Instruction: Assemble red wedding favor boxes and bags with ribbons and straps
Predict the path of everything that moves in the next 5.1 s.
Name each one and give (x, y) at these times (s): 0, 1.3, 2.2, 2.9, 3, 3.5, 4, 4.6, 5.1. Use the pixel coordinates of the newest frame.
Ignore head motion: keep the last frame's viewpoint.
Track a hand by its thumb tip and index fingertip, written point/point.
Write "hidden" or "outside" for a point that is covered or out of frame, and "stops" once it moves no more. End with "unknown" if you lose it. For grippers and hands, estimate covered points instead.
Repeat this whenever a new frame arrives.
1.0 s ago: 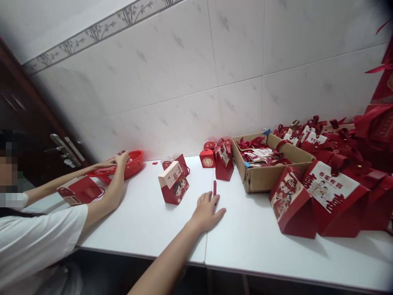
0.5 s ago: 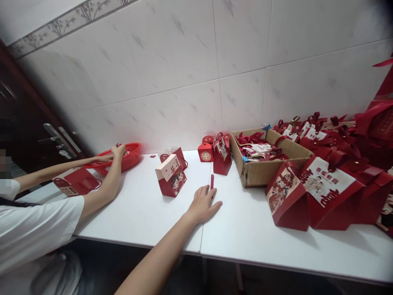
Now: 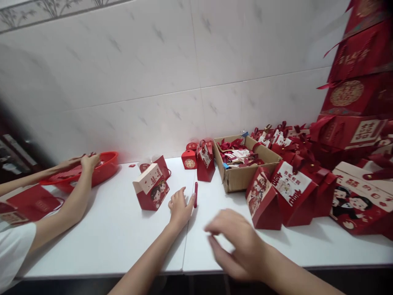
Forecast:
gold strap: hidden (191, 151) (201, 194) (211, 211) (215, 215) (213, 221) (214, 220) (216, 225) (215, 229)
left hand: (193, 191)/(188, 186) (199, 160)/(192, 161) (199, 194)/(199, 202) (202, 195)/(202, 204) (201, 195)/(202, 203) (200, 199)/(202, 206) (202, 199)/(204, 202) (205, 199)/(204, 205) (198, 197)/(195, 197)

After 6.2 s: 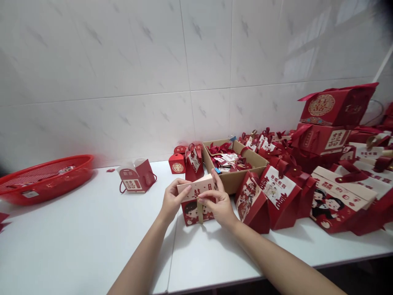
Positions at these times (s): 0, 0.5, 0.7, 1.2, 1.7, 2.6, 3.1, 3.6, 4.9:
red favor box with cream flap and cartoon couple: (198, 202) (198, 208) (198, 209) (199, 211) (198, 210) (206, 196) (201, 206) (199, 213) (203, 206)
gold strap: (200, 211) (203, 212) (203, 213) (203, 214) (203, 213) (211, 202) (200, 213) (173, 206) (191, 201)
left hand: (192, 187)/(189, 186) (194, 193)/(190, 196) (195, 192)/(190, 198) (197, 195)/(193, 199) (196, 195)/(193, 198) (214, 211)/(205, 210) (202, 225)/(193, 227) (161, 207)/(160, 206) (194, 200)/(197, 195)
right hand: (199, 198)/(199, 197) (200, 197)/(200, 196) (200, 197)/(199, 197) (202, 198)/(200, 197) (202, 198)/(201, 198) (209, 187)/(220, 190) (204, 194)/(214, 195) (199, 209)/(208, 206) (200, 209)/(206, 207)

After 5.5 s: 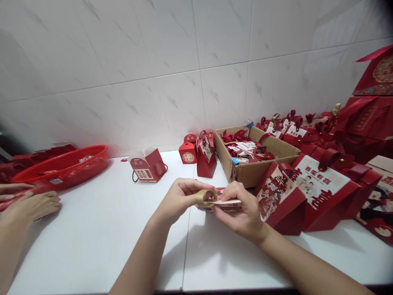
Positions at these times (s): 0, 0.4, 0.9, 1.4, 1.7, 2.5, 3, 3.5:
gold strap: (205, 197) (206, 201) (209, 195) (208, 196) (206, 198) (208, 194) (211, 186) (212, 180)
left hand: (211, 195)/(215, 190) (211, 199)/(215, 194) (209, 198)/(213, 192) (213, 197)/(210, 195) (212, 195)/(209, 194) (215, 193)/(213, 191) (218, 191)/(214, 183) (217, 186)/(213, 184)
right hand: (216, 206)/(225, 203) (217, 203)/(225, 200) (218, 196)/(224, 194) (216, 196)/(216, 188) (216, 198)/(213, 192) (222, 195)/(216, 192) (222, 191)/(217, 187) (222, 187)/(220, 186)

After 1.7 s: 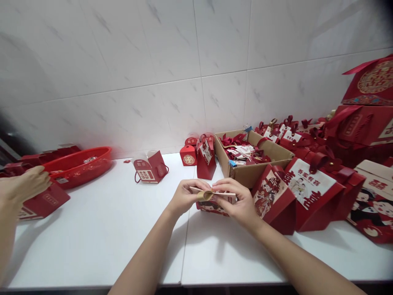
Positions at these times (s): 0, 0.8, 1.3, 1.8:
gold strap: (204, 196) (206, 193) (209, 186) (210, 180)
left hand: (210, 194)/(207, 193) (213, 192)/(211, 190) (216, 190)/(213, 183) (215, 186)/(211, 184)
right hand: (213, 196)/(211, 190) (219, 194)/(213, 191) (219, 190)/(215, 186) (219, 187)/(217, 186)

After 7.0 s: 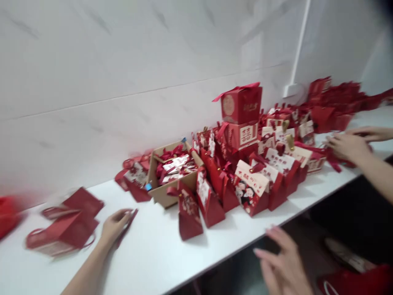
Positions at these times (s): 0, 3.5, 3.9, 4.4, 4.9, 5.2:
dark red strap: (127, 227) (113, 243) stops
red wedding gift bag with ribbon: (138, 182) (146, 245) (158, 230) (163, 224) (160, 233) (157, 244)
red wedding gift bag with illustrated panel: (189, 213) (189, 213) (189, 213) (197, 206) hidden hidden
left hand: (132, 216)/(131, 216) (156, 274)/(144, 245) (167, 253)/(159, 229) (168, 247)/(163, 222) (173, 262)/(164, 233) (155, 221)/(157, 204)

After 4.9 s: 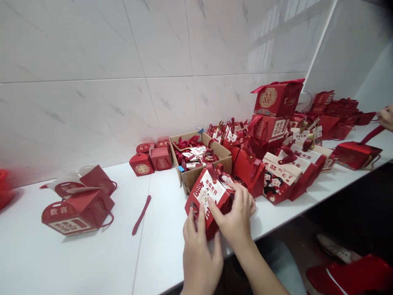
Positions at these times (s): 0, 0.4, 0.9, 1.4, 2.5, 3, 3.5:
red wedding gift bag with ribbon: (208, 202) (207, 211) (219, 240) (215, 243) (210, 245) (209, 248) (215, 248)
left hand: (212, 232)/(201, 206) (198, 193)/(193, 180) (207, 217)/(205, 193) (207, 222)/(204, 190) (204, 221)/(202, 193) (205, 220)/(204, 194) (206, 219)/(205, 192)
right hand: (211, 198)/(228, 185) (215, 199)/(227, 186) (231, 227)/(233, 202) (227, 228)/(231, 196) (213, 195)/(209, 194) (204, 207)/(201, 197) (204, 200)/(206, 199)

